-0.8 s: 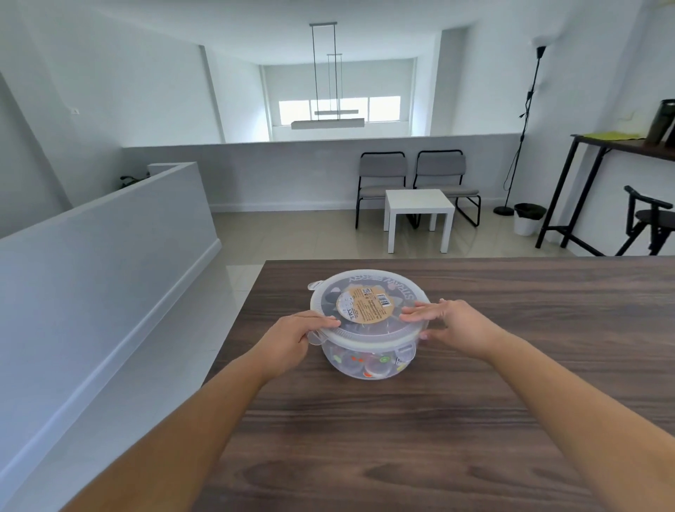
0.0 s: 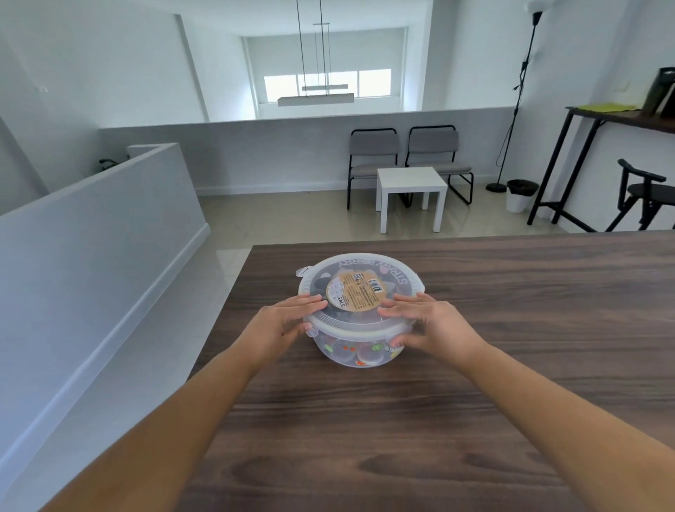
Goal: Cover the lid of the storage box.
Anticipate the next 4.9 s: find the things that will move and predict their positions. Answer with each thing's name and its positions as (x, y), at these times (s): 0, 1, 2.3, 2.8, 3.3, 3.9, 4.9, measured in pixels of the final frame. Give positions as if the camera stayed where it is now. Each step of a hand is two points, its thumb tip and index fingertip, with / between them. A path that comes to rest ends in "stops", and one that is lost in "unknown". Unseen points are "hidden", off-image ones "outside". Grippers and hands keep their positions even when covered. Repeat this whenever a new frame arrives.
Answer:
round clear plastic storage box with lid: (360, 308) (364, 311) (367, 310) (365, 310) (364, 309) (364, 307) (295, 309)
left hand: (312, 325)/(323, 299) (300, 293)/(325, 277) (332, 343)/(338, 316) (337, 342)/(335, 310) (332, 336)/(333, 316) (336, 292)/(322, 271) (263, 295)/(234, 264)
right hand: (389, 344)/(379, 307) (353, 348)/(350, 307) (415, 330)/(390, 308) (414, 330)/(390, 307) (413, 331)/(391, 307) (391, 289)/(400, 259) (319, 279)/(332, 242)

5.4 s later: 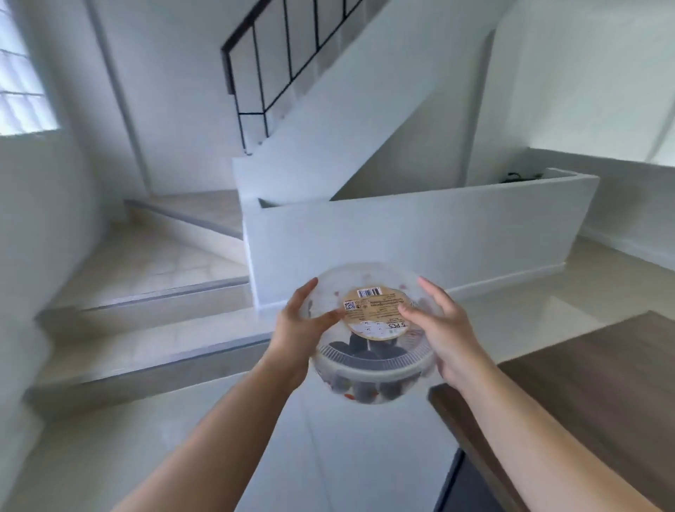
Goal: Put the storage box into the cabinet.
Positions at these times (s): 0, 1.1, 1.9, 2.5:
round clear plastic storage box with lid: (370, 331) outside outside outside
left hand: (347, 309)/(323, 277) outside outside outside
right hand: (396, 305)/(417, 272) outside outside outside

